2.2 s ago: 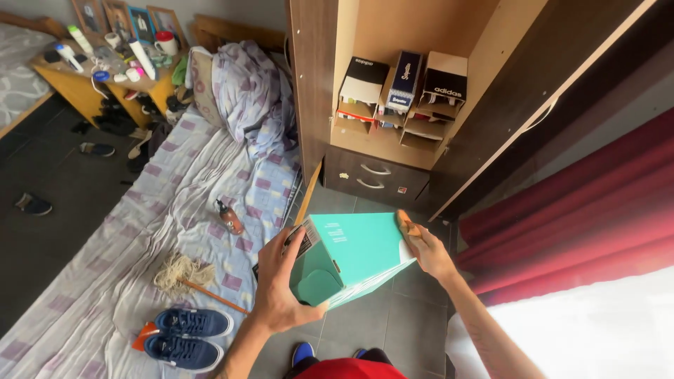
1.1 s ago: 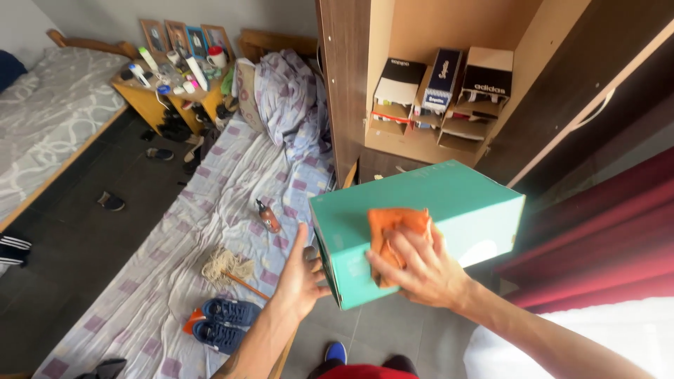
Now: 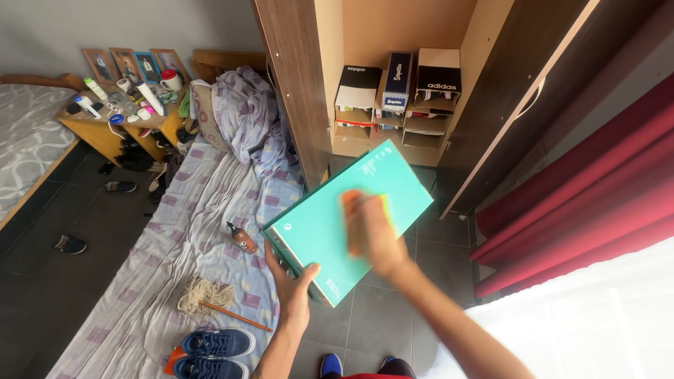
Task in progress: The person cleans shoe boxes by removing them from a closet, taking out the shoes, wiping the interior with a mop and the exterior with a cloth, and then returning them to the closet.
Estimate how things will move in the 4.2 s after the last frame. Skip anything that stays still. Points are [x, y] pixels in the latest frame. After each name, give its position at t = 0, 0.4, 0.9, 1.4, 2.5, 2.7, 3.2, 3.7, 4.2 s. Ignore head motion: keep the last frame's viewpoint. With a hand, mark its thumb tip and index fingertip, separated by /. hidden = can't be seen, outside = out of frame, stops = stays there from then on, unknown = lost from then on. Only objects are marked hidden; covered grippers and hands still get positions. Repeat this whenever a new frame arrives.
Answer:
teal Nike SB shoe box: [345, 223] [332, 236] [346, 248] [340, 250] [338, 261] [342, 258] [347, 280] [341, 257] [353, 258]
orange cleaning cloth: [360, 219] [387, 186] [379, 196] [419, 201] [342, 219] [370, 209] [346, 234] [401, 206] [389, 209]
left hand: [313, 266]/[269, 239] [298, 277]/[262, 247] [303, 279]/[269, 247] [315, 303]/[263, 249] [331, 314]/[305, 255] [327, 315]/[299, 254] [322, 323]/[301, 238] [309, 316]/[257, 228] [332, 320]/[282, 230]
right hand: [368, 211]/[343, 219] [401, 182]/[392, 195] [378, 214]/[377, 193] [428, 194]/[414, 193] [347, 244]/[332, 212] [370, 231]/[357, 208] [363, 309]/[332, 218] [392, 259]/[378, 179] [397, 226]/[382, 185]

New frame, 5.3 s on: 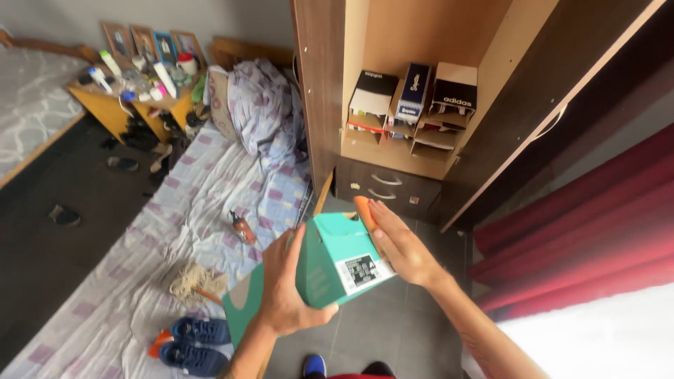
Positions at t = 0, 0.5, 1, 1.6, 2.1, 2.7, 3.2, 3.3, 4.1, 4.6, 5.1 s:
teal Nike SB shoe box: [326, 265] [319, 275] [373, 244] [345, 239] [371, 246] [333, 262] [334, 271] [331, 271] [354, 262] [340, 268] [325, 269]
orange cleaning cloth: [365, 214] [364, 238] [467, 186] [457, 224] [328, 222] [401, 228] [399, 226] [354, 227] [420, 230] [346, 231] [356, 217]
left hand: [334, 305]/[299, 227] [338, 300]/[323, 212] [272, 292]/[250, 210] [301, 276]/[254, 204] [341, 295]/[300, 220] [329, 311]/[288, 239] [331, 317]/[288, 239] [338, 314]/[302, 236] [323, 300]/[270, 221] [361, 307]/[322, 233] [349, 306]/[313, 233]
right hand: [376, 234]/[364, 205] [365, 296]/[358, 202] [464, 263]/[463, 179] [476, 217]/[465, 199] [347, 256]/[336, 223] [399, 239]/[391, 220] [392, 243]/[380, 221] [351, 311]/[350, 228] [437, 244]/[399, 207] [352, 280]/[341, 225] [362, 261]/[359, 224]

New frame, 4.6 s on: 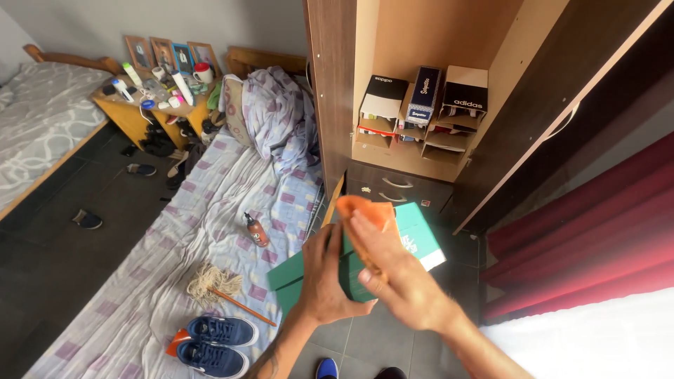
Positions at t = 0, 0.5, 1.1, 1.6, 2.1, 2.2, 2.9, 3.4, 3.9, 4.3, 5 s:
teal Nike SB shoe box: [358, 260] [343, 261] [344, 253] [291, 290] [263, 364] [256, 369] [180, 353] outside outside outside outside
orange cleaning cloth: [365, 219] [376, 211] [426, 271] [391, 267] hidden hidden hidden [251, 273] [245, 285] stops
navy Nike sneaker: [212, 359] [212, 359] [212, 359] [212, 359] [212, 359] [212, 359] [212, 359] [212, 359] [212, 359] [139, 373] outside
left hand: [378, 298]/[341, 226] [366, 298]/[332, 226] [349, 292]/[309, 219] [337, 317]/[329, 260] [342, 376]/[332, 344] outside/[303, 357] outside outside outside outside/[193, 378] outside
right hand: [371, 268]/[360, 216] [379, 254]/[376, 219] [422, 232]/[410, 226] [397, 241]/[389, 250] [320, 291]/[308, 305] [313, 300]/[305, 310] [195, 285]/[198, 277] [236, 281]/[243, 275] [212, 340]/[202, 325] [214, 348]/[203, 346] [181, 343]/[182, 339]

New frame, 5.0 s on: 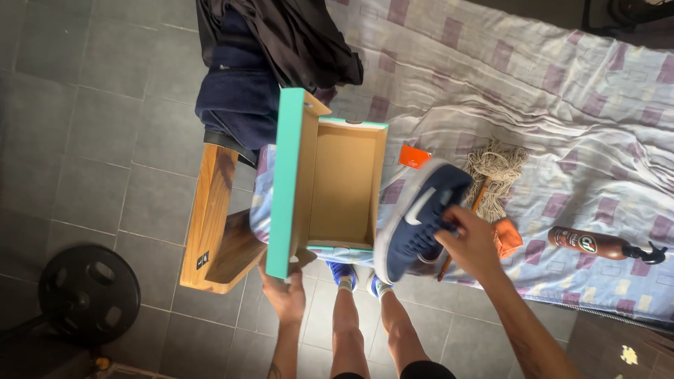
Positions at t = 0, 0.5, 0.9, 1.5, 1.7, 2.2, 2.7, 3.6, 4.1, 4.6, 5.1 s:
navy Nike sneaker: [421, 219] [328, 171] [332, 177] [337, 174] [326, 167] stops
navy Nike sneaker: [430, 253] [430, 253] [430, 253] [430, 253] [430, 253] [430, 253] [430, 214] [459, 202] [361, 190] [356, 187] [358, 173]
left hand: [294, 271]/[270, 250] [283, 265]/[266, 252] [274, 263]/[260, 249] [275, 263]/[261, 250] [279, 264]/[261, 249] [277, 264]/[260, 255] [283, 264]/[264, 252] stops
right hand: [439, 233]/[443, 230] [343, 172]/[351, 168] [354, 175]/[351, 167] [347, 175]/[344, 178] [342, 166]/[335, 158] [368, 201]/[379, 184] [423, 234]/[440, 224] [495, 224]/[515, 209] [367, 132]/[380, 140] [349, 154]/[359, 130] [357, 149]/[364, 141]

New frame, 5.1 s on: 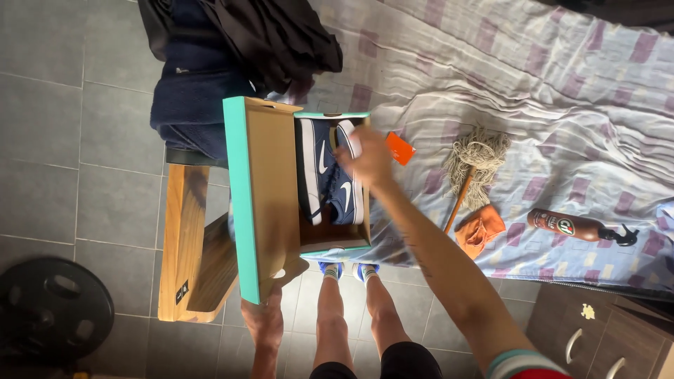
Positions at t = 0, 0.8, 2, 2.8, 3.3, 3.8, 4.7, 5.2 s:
teal Nike SB shoe box: [311, 187] [314, 190] [330, 184] [373, 224] outside outside outside outside
small orange card: [399, 148] [334, 234] hidden hidden hidden hidden hidden hidden
left hand: [276, 285]/[262, 271] [282, 289]/[267, 275] [318, 255]/[290, 240] [334, 281]/[322, 267] unknown
right hand: [344, 151]/[351, 140] [360, 238]/[357, 238] [357, 237]/[359, 222] [396, 281]/[385, 272] unknown

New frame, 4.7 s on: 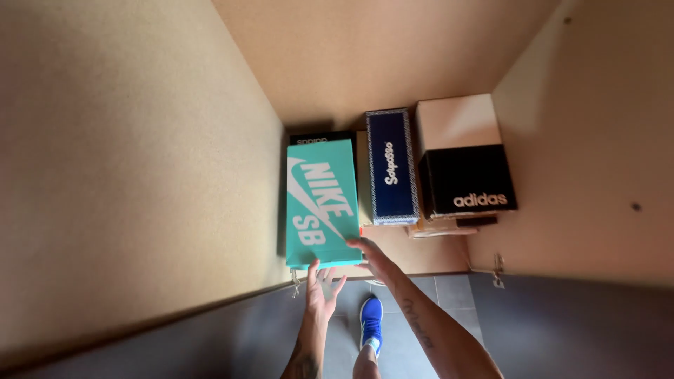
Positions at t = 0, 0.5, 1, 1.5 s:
teal Nike SB shoe box: [323, 203] [306, 167] [305, 150] [305, 150]
left hand: [317, 261]/[320, 258] [299, 219]/[295, 219] [298, 259]/[298, 249] outside
right hand: [349, 242]/[346, 240] [328, 205]/[337, 218] [359, 251]/[338, 241] outside

